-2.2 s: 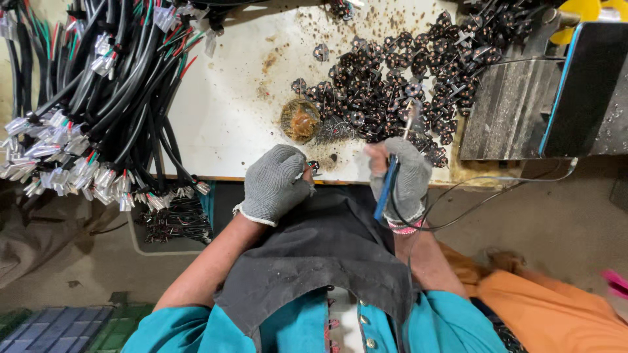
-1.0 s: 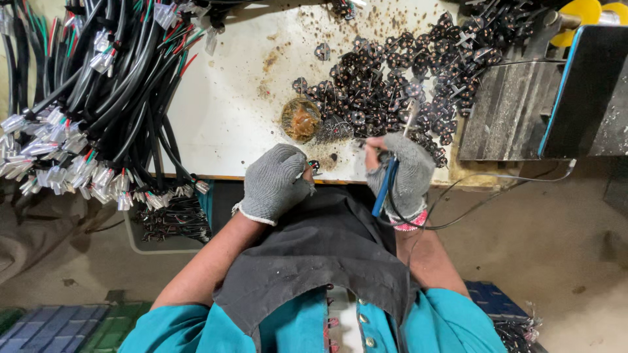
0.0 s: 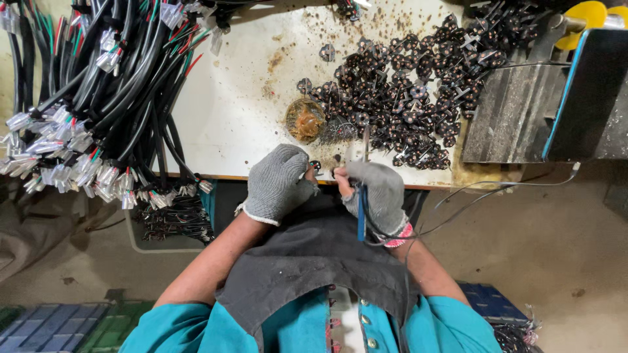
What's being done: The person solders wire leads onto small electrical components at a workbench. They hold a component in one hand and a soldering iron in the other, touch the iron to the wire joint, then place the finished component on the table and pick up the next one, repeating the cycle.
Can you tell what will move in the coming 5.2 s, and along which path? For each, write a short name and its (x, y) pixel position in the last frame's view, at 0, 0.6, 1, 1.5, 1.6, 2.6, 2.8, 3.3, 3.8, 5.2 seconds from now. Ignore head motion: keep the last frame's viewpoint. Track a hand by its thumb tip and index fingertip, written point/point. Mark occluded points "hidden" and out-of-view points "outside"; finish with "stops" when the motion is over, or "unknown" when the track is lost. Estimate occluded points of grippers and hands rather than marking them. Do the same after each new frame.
blue-handled soldering iron: (363, 184) (350, 179) (348, 174) (356, 177) (361, 178) (356, 185) (356, 171) (352, 182) (362, 183) (378, 188)
right hand: (339, 176)/(340, 169) (331, 166)/(332, 159) (336, 162)/(339, 164) (333, 162)/(335, 155) (331, 168)/(335, 160) (352, 178)/(347, 164) (341, 177)/(342, 168) (324, 175)/(339, 172) (331, 180)/(347, 176) (344, 186)/(342, 182)

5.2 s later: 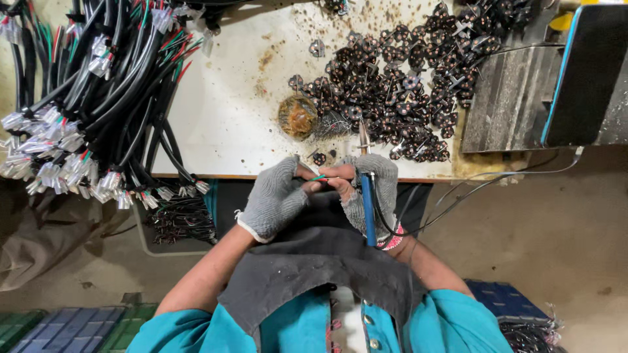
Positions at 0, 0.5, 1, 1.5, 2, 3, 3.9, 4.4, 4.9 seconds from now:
blue-handled soldering iron: (366, 178) (355, 188) (370, 186) (369, 177) (357, 174) (360, 170) (354, 192) (346, 197) (346, 198)
black cable with red and green leads: (310, 178) (309, 175) (306, 182) (309, 180) (263, 153) (295, 165) (307, 158) stops
left hand: (316, 188)/(309, 180) (308, 179)/(302, 171) (310, 192)/(308, 191) (315, 186)/(308, 180) (276, 156)/(268, 160) (304, 165)/(301, 163) stops
right hand: (332, 178)/(330, 174) (327, 183)/(330, 180) (323, 189)/(332, 182) (325, 180)/(329, 180) (330, 169)/(332, 166) (333, 176)/(335, 157) (339, 190)/(338, 177) (329, 181)/(339, 196) (334, 189)/(332, 183)

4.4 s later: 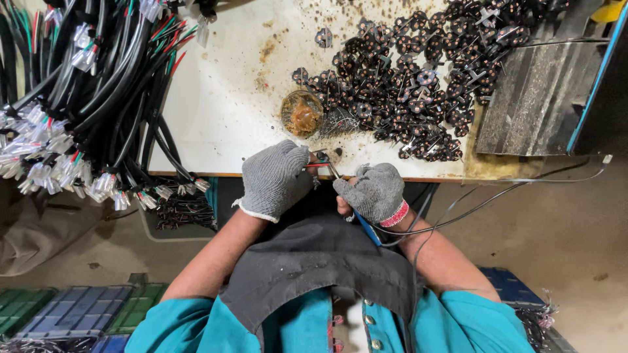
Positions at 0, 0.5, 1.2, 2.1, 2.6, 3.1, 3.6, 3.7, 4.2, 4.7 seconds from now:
blue-handled soldering iron: (351, 204) (352, 204) (351, 205) (365, 189) (360, 195) (359, 198) (360, 178) (363, 177) (369, 181) (377, 183)
black cable with red and green leads: (311, 166) (309, 167) (309, 166) (309, 168) (311, 169) (310, 171) (310, 173) (312, 174) (318, 184) (315, 177)
left hand: (313, 168)/(310, 163) (312, 171)/(308, 167) (310, 171)/(306, 165) (312, 171)/(308, 167) (311, 170)/(308, 165) (312, 172)/(308, 166) (313, 174)/(307, 170) (315, 175)/(305, 171) (318, 196)/(319, 182) (323, 185)/(320, 181)
right hand: (334, 186)/(344, 202) (340, 195)/(338, 189) (334, 188)/(344, 203) (342, 184)/(351, 173) (342, 188)/(346, 175) (342, 188)/(347, 177) (327, 184)/(348, 161) (325, 182)/(342, 165) (331, 185)/(342, 181) (331, 185)/(342, 180)

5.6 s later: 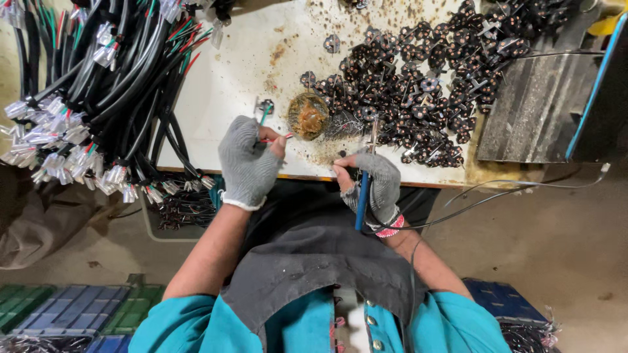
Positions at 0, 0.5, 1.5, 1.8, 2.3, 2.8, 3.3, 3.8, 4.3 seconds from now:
blue-handled soldering iron: (366, 175) (350, 188) (359, 188) (361, 181) (353, 178) (354, 176) (358, 183) (354, 198) (345, 200)
small round black component: (267, 106) (276, 101) (338, 184) (320, 164) (320, 167) (323, 158) stops
black cable with red and green leads: (263, 137) (271, 130) (324, 206) (302, 170) (301, 172) (308, 164) stops
left hand: (283, 141)/(274, 143) (292, 132)/(280, 134) (322, 212)/(316, 203) (313, 173)/(307, 170) (313, 178)/(305, 172) (318, 165)/(309, 160) (315, 163)/(309, 162) (310, 164)/(306, 162) (316, 159)/(309, 159)
right hand: (337, 166)/(341, 163) (336, 181)/(325, 176) (345, 182)/(340, 170) (338, 169)/(338, 162) (330, 170)/(331, 159) (329, 168)/(335, 159) (332, 192)/(339, 162) (337, 192)/(338, 181) (333, 196)/(338, 200)

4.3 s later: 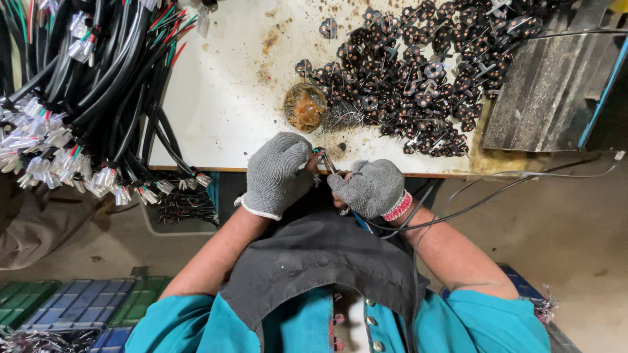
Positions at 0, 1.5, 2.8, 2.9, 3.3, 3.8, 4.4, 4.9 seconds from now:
blue-handled soldering iron: (346, 196) (345, 193) (386, 166) (383, 164) (372, 172) (361, 186) (342, 187) (357, 180)
black cable with red and green leads: (309, 161) (309, 158) (310, 160) (310, 161) (308, 161) (306, 163) (307, 164) (273, 192)
small round black component: hidden hidden (347, 145) (348, 141) (348, 148) (406, 147) stops
left hand: (315, 156)/(307, 156) (311, 160)/(304, 158) (315, 161)/(306, 159) (315, 161)/(307, 160) (313, 160)/(306, 159) (310, 162)/(303, 162) (313, 161)/(305, 161) (273, 204)/(268, 188)
right hand: (334, 192)/(339, 196) (338, 193)/(332, 189) (350, 157)/(373, 151) (353, 151)/(369, 145) (358, 155)/(356, 152) (342, 173)/(342, 167) (328, 172)/(327, 167) (339, 166)/(340, 164)

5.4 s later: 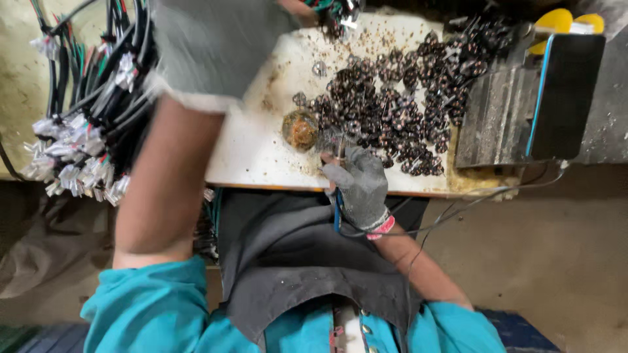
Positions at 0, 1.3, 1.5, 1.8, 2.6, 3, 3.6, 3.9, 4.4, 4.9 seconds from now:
blue-handled soldering iron: (339, 184) (338, 177) (374, 184) (362, 186) (365, 187) (360, 183) (341, 178) (336, 177) (335, 182) (353, 198)
black cable with red and green leads: hidden (218, 217) (308, 190) (311, 197) (307, 186) (304, 185) (260, 145) (263, 141) (262, 144) (297, 174)
left hand: (321, 63)/(324, 45) (227, 186)/(222, 178) (295, 204)/(292, 194) (313, 207)/(312, 191) (318, 190)/(312, 184) (315, 193)/(308, 187) (276, 144)/(269, 145) (281, 142)/(273, 141) (282, 142)/(273, 143) (305, 177)/(303, 172)
right hand: (331, 175)/(325, 165) (315, 173)/(328, 164) (333, 180)/(337, 172) (328, 189)/(330, 187) (328, 189)/(328, 187) (323, 184)/(329, 185) (321, 168)/(328, 168) (318, 168)/(325, 169) (313, 172)/(322, 169) (335, 208)/(341, 183)

